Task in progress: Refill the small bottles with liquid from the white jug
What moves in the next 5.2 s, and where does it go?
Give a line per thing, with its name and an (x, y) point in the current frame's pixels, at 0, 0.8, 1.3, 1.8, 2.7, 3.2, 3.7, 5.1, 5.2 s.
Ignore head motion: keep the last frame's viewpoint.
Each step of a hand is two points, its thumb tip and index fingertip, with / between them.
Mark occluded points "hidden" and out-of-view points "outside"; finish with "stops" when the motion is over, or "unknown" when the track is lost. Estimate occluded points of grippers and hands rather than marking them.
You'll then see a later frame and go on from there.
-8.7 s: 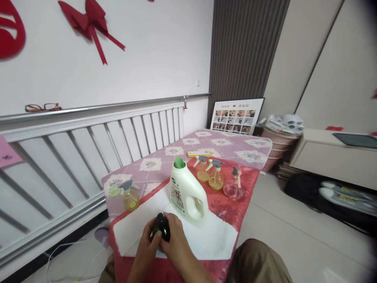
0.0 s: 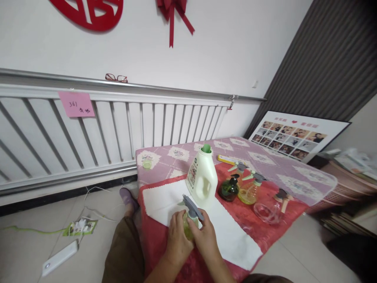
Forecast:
gray spray head with green trigger: (192, 208) (211, 172) (164, 190) (157, 195) stops
white jug with green spout: (202, 177) (202, 177) (202, 177) (202, 177) (204, 177) (225, 197) (271, 241) (265, 237) (264, 237)
left hand: (189, 225)/(185, 211) (193, 239)/(184, 210) (189, 241)/(182, 214) (190, 240)/(183, 214) (187, 242)/(180, 213) (184, 235)/(174, 212) (184, 233)/(173, 210) (182, 235)/(176, 210) (182, 235)/(177, 211)
right hand: (188, 218)/(191, 211) (205, 180)/(206, 179) (169, 191)/(169, 190) (164, 190)/(163, 184) (209, 179)/(210, 177) unknown

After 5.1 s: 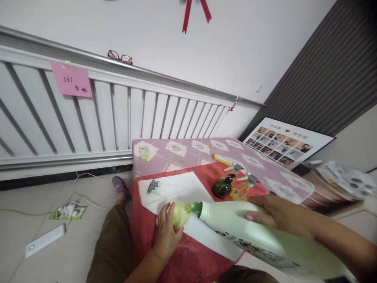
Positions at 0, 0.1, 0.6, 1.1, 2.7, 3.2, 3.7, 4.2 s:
white jug with green spout: (262, 236) (262, 236) (262, 233) (260, 230) (260, 227) stops
right hand: (244, 213)/(252, 218) (243, 212)/(252, 218) (242, 211)/(254, 216) (241, 210)/(251, 213) (239, 207)/(247, 208) stops

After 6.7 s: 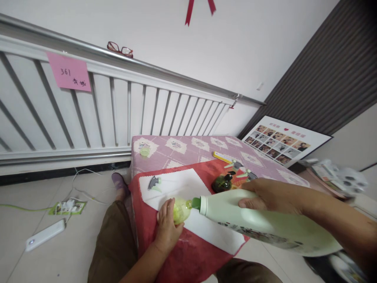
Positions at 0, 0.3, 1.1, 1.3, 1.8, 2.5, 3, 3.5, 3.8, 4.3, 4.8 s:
white jug with green spout: (260, 220) (260, 220) (260, 219) (260, 219) (258, 218) (260, 219) (259, 219) (260, 219) (261, 220) (260, 229) (235, 199)
right hand: (240, 202)/(246, 204) (241, 202)/(248, 205) (239, 201)/(247, 204) (239, 200)/(246, 203) (238, 200)/(247, 202) (239, 200)/(247, 202) (239, 200)/(247, 201) (238, 200)/(246, 202) (239, 201)/(247, 203) (243, 209)/(248, 211) (239, 180)/(243, 188)

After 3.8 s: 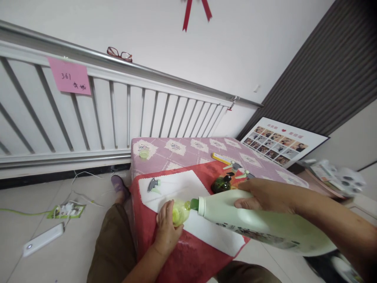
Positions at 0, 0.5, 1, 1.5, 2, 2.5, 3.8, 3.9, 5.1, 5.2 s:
gray spray head with green trigger: (153, 185) (153, 185) (153, 185) (153, 185) (153, 185) (154, 183) (200, 195) (199, 197) (196, 216) (193, 214)
white jug with green spout: (257, 220) (257, 228) (233, 200) (198, 167) stops
right hand: (236, 202)/(244, 203) (241, 209)/(245, 211) (236, 180)/(240, 189) (207, 169)/(205, 174) (198, 177)/(198, 172) (157, 183)/(158, 180) (193, 197)/(194, 186) (192, 200)/(192, 189) (192, 216)/(192, 207) (191, 216)/(192, 208)

